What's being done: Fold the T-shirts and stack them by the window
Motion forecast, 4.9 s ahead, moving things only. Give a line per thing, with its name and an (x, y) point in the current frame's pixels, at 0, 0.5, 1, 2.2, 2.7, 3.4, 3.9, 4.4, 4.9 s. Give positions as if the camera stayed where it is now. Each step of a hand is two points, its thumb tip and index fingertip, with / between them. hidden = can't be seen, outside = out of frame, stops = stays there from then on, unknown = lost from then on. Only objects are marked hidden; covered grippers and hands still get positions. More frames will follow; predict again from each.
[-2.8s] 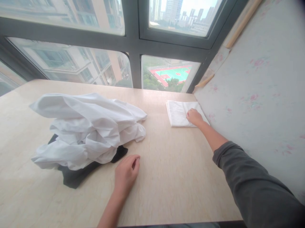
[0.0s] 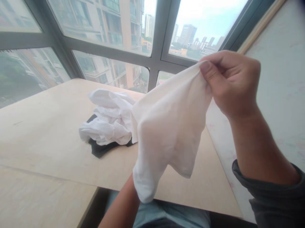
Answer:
white T-shirt with small chest logo: (169, 127) (159, 124) (126, 85) (120, 120) stops
right hand: (204, 66)/(193, 70) (222, 47)/(209, 54) unknown

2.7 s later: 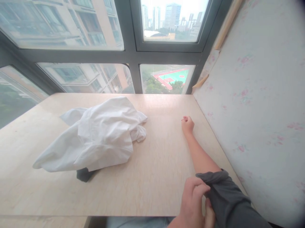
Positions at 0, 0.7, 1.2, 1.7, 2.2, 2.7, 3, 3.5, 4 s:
white T-shirt with small chest logo: (98, 136) (98, 136) (98, 136) (98, 136) (98, 136) (87, 137) (82, 138) (80, 139) (80, 139)
pile of crumpled white and black T-shirts: (139, 131) (139, 131) (139, 131) (139, 131) (139, 131) (132, 126) (129, 124) (125, 134) (125, 134)
right hand: (185, 120)/(183, 118) (183, 121)/(180, 120) (181, 146)/(178, 146) (171, 152)/(168, 151) (171, 152)/(168, 152) (171, 151)/(168, 152) (172, 152)/(168, 152) (167, 155)/(164, 155) (166, 156)/(162, 157)

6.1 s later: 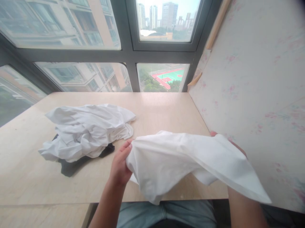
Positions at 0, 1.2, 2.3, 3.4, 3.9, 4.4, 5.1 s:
white T-shirt with small chest logo: (181, 158) (165, 150) (158, 156) (155, 160) (153, 152) (160, 155) (159, 163)
left hand: (136, 145)/(138, 145) (149, 167)/(156, 156) (155, 163)/(154, 145) (122, 129)/(131, 123) unknown

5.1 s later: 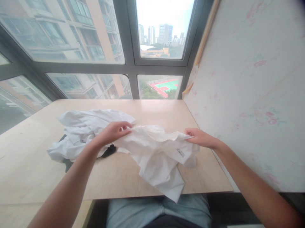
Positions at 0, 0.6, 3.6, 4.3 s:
white T-shirt with small chest logo: (157, 155) (161, 157) (159, 141) (163, 145)
left hand: (130, 131)/(131, 131) (135, 164)/(138, 162) (118, 93)/(114, 96) (139, 107)/(137, 108)
right hand: (185, 140)/(189, 141) (187, 178)/(182, 174) (211, 80)/(212, 82) (176, 103)/(177, 105)

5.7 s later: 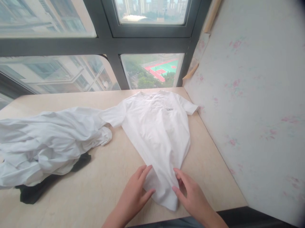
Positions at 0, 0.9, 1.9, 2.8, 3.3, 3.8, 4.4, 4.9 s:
white T-shirt with small chest logo: (160, 136) (157, 135) (156, 141) (155, 141) (154, 138) (154, 136) (154, 136) (154, 140)
left hand: (151, 188)/(153, 168) (150, 185)/(149, 176) (84, 181)/(87, 175) (95, 190)/(99, 181) (99, 176)/(97, 178) (97, 172)/(99, 175) (100, 180)/(100, 177) (105, 178)/(103, 181)
right hand: (175, 187)/(173, 171) (169, 171)/(166, 167) (247, 147)/(243, 148) (204, 167)/(193, 162) (193, 159)/(194, 161) (168, 158)/(166, 156) (179, 164)/(181, 170) (183, 195)/(191, 207)

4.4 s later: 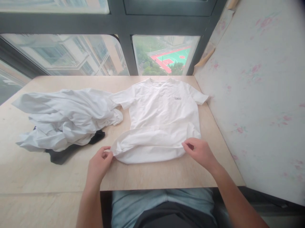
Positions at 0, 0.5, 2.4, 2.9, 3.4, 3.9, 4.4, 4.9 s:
white T-shirt with small chest logo: (161, 120) (161, 124) (161, 107) (164, 111) (167, 115) (162, 130) stops
pile of crumpled white and black T-shirts: (67, 122) (67, 122) (67, 122) (67, 122) (67, 122) (67, 122) (63, 123) (52, 121)
left hand: (112, 153)/(112, 150) (117, 151)/(114, 154) (92, 75)/(96, 83) unknown
right hand: (185, 144)/(186, 149) (186, 170)/(192, 180) (241, 67)/(231, 72) unknown

